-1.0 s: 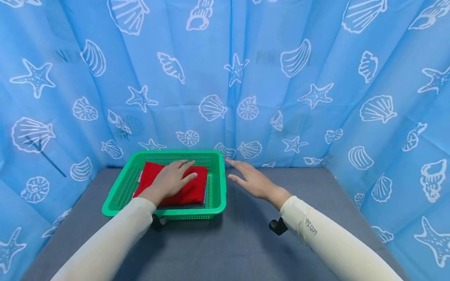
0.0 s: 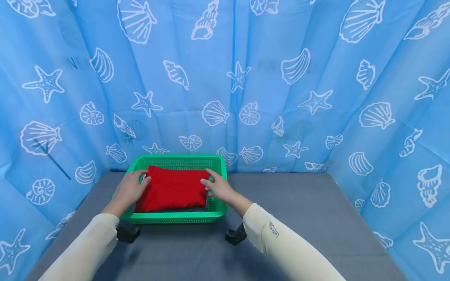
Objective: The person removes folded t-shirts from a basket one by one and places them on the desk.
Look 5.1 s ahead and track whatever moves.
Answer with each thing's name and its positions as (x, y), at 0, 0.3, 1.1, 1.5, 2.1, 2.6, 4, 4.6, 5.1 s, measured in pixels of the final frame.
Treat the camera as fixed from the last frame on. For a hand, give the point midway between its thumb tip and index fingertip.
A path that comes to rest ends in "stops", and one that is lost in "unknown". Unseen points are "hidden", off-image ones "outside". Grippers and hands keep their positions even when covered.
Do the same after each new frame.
red folded t-shirt: (172, 189) (172, 189) (172, 189) (172, 189) (173, 189) (173, 188) (174, 183) stops
left hand: (153, 175) (152, 179) (153, 180) (155, 178) (158, 177) (164, 182) (162, 179) stops
right hand: (207, 174) (208, 177) (204, 182) (204, 183) (203, 183) (202, 182) (204, 177) (204, 175) (205, 173)

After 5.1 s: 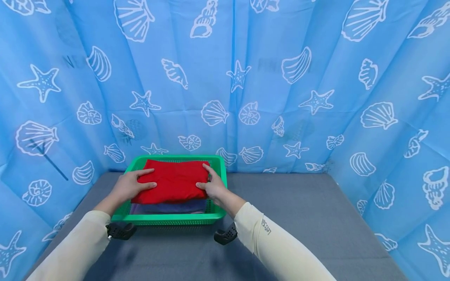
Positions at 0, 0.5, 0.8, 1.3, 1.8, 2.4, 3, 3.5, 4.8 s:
red folded t-shirt: (172, 181) (172, 181) (173, 181) (181, 179) (191, 177) (205, 179) (218, 178) (228, 177) (257, 180)
left hand: (159, 177) (157, 175) (158, 175) (164, 173) (172, 171) (187, 172) (200, 172) (209, 169) (238, 172)
right hand: (204, 174) (204, 172) (206, 172) (213, 171) (224, 169) (237, 171) (250, 170) (259, 169) (286, 174)

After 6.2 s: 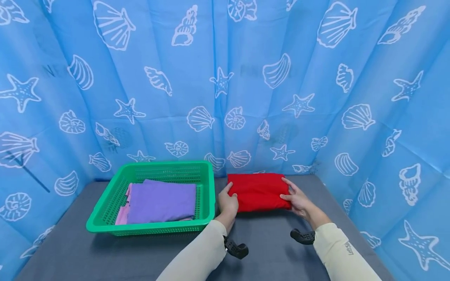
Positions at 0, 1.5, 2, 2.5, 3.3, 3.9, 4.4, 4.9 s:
left hand: (238, 188) (237, 193) (237, 201) (246, 214) (217, 194) (167, 186) (146, 186) (144, 189)
right hand: (284, 186) (286, 191) (293, 195) (278, 189) (246, 182) (200, 184) (191, 185) (189, 192)

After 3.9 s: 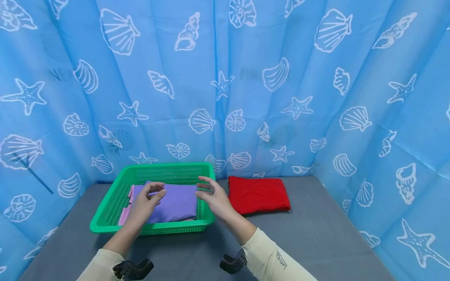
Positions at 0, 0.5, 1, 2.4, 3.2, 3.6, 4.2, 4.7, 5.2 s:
purple folded t-shirt: (165, 204) (165, 204) (165, 204) (164, 202) (164, 202) (163, 202) (163, 198) (162, 196) (160, 195)
left hand: (170, 187) (148, 187) (146, 190) (151, 197) (150, 196) (149, 194) (148, 191) (146, 188) (144, 186)
right hand: (202, 184) (193, 186) (191, 193) (192, 199) (191, 198) (191, 196) (191, 191) (191, 188) (190, 186)

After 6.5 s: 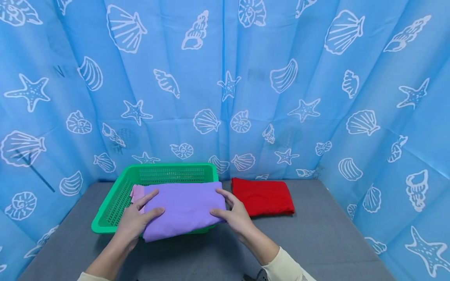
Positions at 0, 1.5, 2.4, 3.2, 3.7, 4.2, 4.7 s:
purple folded t-shirt: (184, 208) (217, 216) (244, 222) (274, 230) (293, 233) (307, 237) (318, 242)
left hand: (166, 199) (199, 209) (224, 215) (255, 223) (272, 228) (285, 233) (298, 237)
right hand: (218, 199) (248, 206) (274, 211) (302, 220) (319, 224) (334, 229) (348, 231)

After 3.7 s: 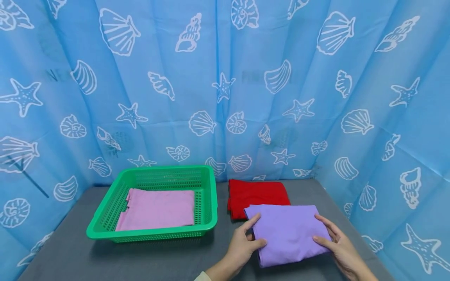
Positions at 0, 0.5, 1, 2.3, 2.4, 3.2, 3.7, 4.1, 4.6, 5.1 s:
purple folded t-shirt: (290, 233) (304, 237) (315, 242) (321, 244) stops
left hand: (269, 228) (282, 234) (295, 237) (301, 240) (301, 241) (282, 236) (260, 221) (226, 200) (169, 193) (148, 194)
right hand: (316, 224) (331, 228) (344, 229) (350, 238) (350, 239) (307, 226) (268, 214) (234, 202) (199, 198) (186, 200)

